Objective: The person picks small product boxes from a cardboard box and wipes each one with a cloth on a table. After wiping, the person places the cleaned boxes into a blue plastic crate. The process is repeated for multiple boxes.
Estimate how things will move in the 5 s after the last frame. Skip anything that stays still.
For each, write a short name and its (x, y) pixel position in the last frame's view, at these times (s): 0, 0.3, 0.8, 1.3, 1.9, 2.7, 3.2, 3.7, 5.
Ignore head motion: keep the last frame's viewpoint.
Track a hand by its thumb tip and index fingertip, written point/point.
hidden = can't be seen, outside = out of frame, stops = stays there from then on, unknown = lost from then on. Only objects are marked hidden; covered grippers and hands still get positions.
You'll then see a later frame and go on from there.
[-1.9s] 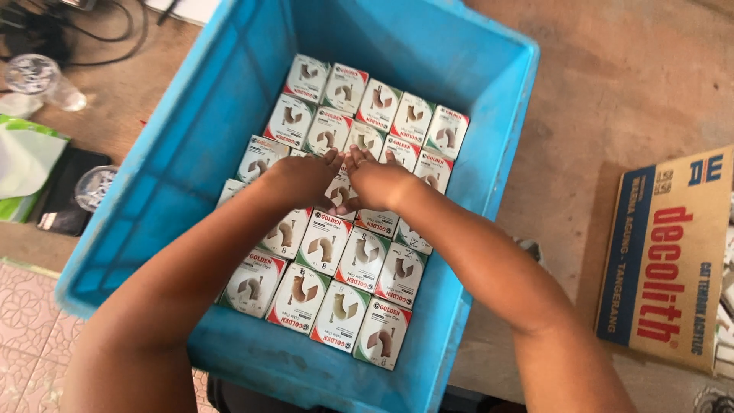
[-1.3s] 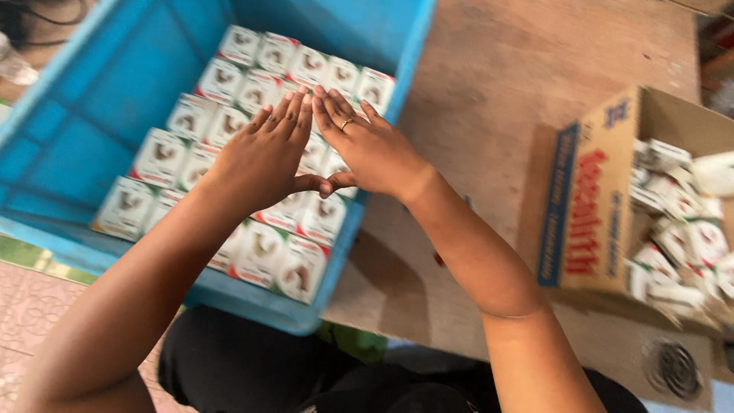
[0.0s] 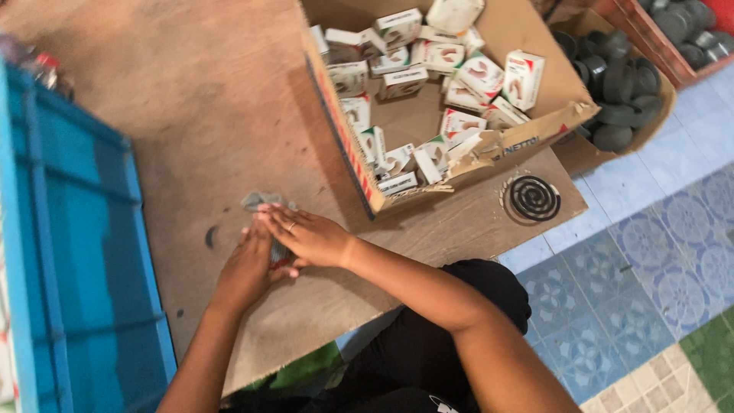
small white cable clip box: (404, 84) (404, 84) hidden hidden (403, 80) (401, 99) (406, 102) (430, 59) (242, 281)
left hand: (300, 273)/(268, 217) (340, 223)/(306, 132) (432, 107)/(420, 46) (400, 107)/(404, 59) (402, 95)/(401, 46) (385, 108)/(391, 79) (387, 106)/(395, 84) (404, 81)/(411, 34) (241, 305)/(224, 271)
right hand: (295, 270)/(262, 217) (332, 219)/(295, 134) (428, 107)/(423, 40) (411, 99)/(408, 49) (413, 95)/(401, 50) (407, 109)/(399, 71) (413, 101)/(411, 74) (441, 72)/(434, 35) (253, 304)/(227, 262)

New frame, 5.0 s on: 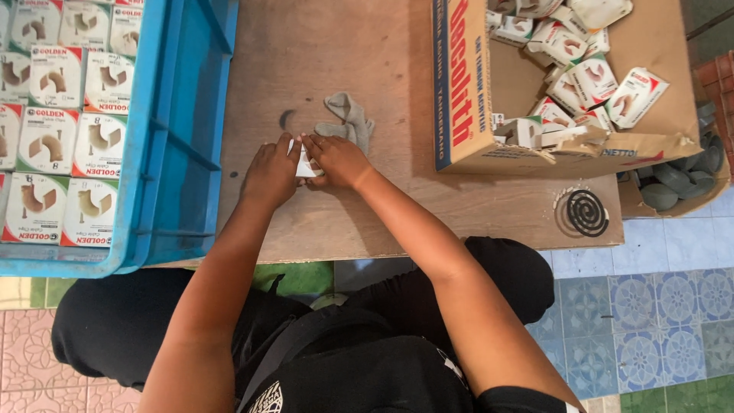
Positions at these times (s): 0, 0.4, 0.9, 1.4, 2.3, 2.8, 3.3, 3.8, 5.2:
grey cloth glove with red cuff: (349, 122) (349, 122) (345, 116) (342, 116) (333, 114) stops
left hand: (299, 180)/(297, 142) (305, 177)/(297, 143) (308, 171)/(297, 138) (308, 172)/(297, 139) (301, 172)/(300, 140) (301, 168)/(300, 136) (300, 171)/(293, 124) (299, 174)/(280, 124) (288, 171)/(277, 135)
right hand: (309, 185)/(302, 135) (308, 185)/(303, 137) (335, 138)/(322, 129) (331, 143)/(327, 140) (306, 181)/(307, 145) (296, 174)/(306, 135) (289, 183)/(303, 140) (292, 198)/(302, 154) (291, 180)/(294, 143)

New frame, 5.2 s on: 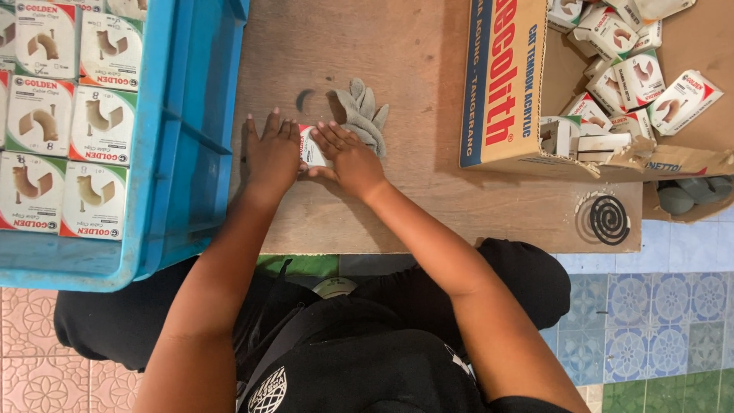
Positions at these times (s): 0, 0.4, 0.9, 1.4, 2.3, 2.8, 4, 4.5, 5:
small white cable clip box: (313, 147) (320, 149) (328, 157) (329, 155) (330, 152) (329, 152) (318, 157) (328, 153) (326, 155)
grey cloth glove with red cuff: (362, 117) (362, 117) (373, 124) (370, 122) (366, 132) stops
left hand: (305, 164)/(295, 122) (303, 153)/(310, 116) (322, 170)/(318, 123) (334, 185)/(318, 124) (319, 189)/(314, 120) (319, 189)/(309, 120) (316, 188)/(308, 115) (316, 192)/(317, 127) (317, 192)/(316, 127)
right hand: (308, 174)/(312, 133) (319, 168)/(321, 133) (321, 166)/(323, 131) (324, 169)/(326, 131) (320, 200)/(324, 156) (319, 210)/(321, 160) (305, 183)/(311, 137) (313, 192)/(317, 153) (324, 218)/(320, 179)

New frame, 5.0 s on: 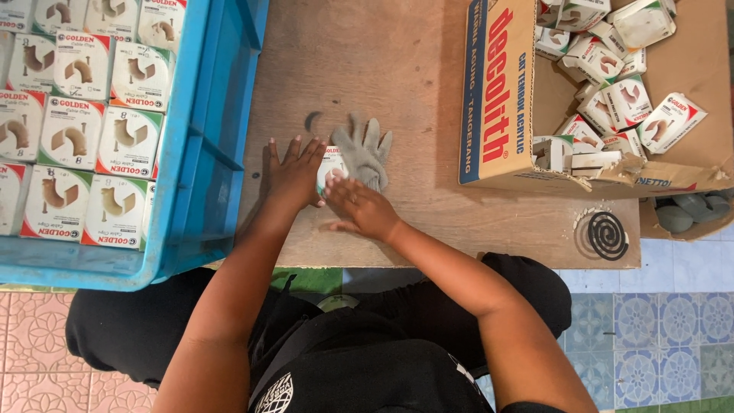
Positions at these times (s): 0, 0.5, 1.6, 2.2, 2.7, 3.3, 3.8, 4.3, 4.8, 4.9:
left hand: (322, 205)/(322, 144) (322, 205)/(321, 134) (322, 203)/(323, 141) (325, 199)/(318, 136) (328, 198)/(311, 129) (328, 203)/(319, 139) stops
right hand: (329, 230)/(325, 192) (316, 220)/(317, 175) (319, 209)/(316, 173) (320, 215)/(318, 176) (316, 206)/(317, 163) (333, 225)/(323, 189) (325, 199)/(329, 161) (323, 193)/(324, 154) (333, 212)/(325, 181) (325, 220)/(316, 184)

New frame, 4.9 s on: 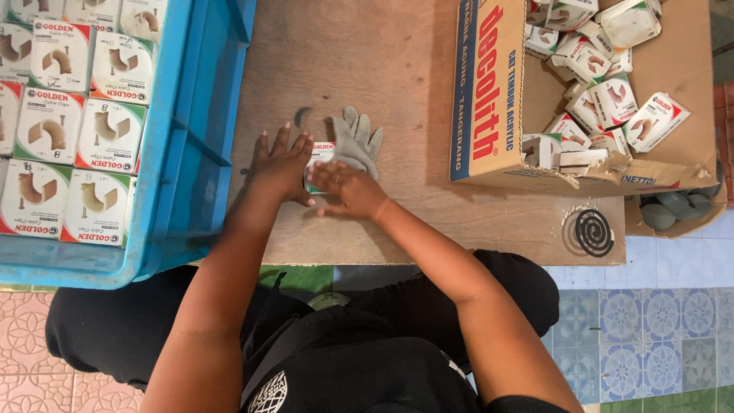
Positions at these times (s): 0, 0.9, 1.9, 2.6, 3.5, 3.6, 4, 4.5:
right hand: (316, 215)/(307, 179) (321, 212)/(314, 188) (313, 179)/(324, 141) (303, 198)/(310, 154) (316, 222)/(311, 183) (318, 208)/(313, 173) (319, 200)/(320, 165) (312, 190)/(318, 150)

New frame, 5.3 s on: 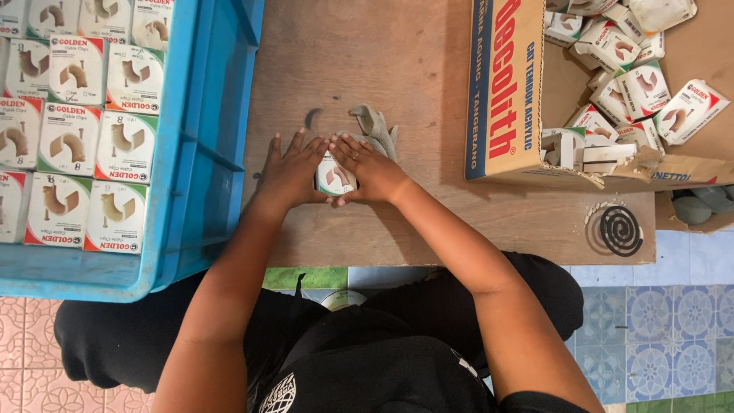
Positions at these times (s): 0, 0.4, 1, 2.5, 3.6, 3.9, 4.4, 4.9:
small white cable clip box: (335, 173) (336, 154) (343, 156) (324, 153) (325, 149) (321, 151) (312, 149) (311, 150)
left hand: (331, 201)/(327, 140) (322, 181)/(329, 121) (330, 167)/(333, 141) (319, 181)/(322, 168) (318, 177)/(313, 136) (317, 176)/(306, 126) stops
right hand: (338, 208)/(330, 147) (342, 178)/(337, 127) (345, 163)/(351, 131) (358, 144)/(340, 131) (311, 198)/(320, 152) (316, 162)/(327, 125) (301, 161)/(312, 121) (299, 169)/(309, 126)

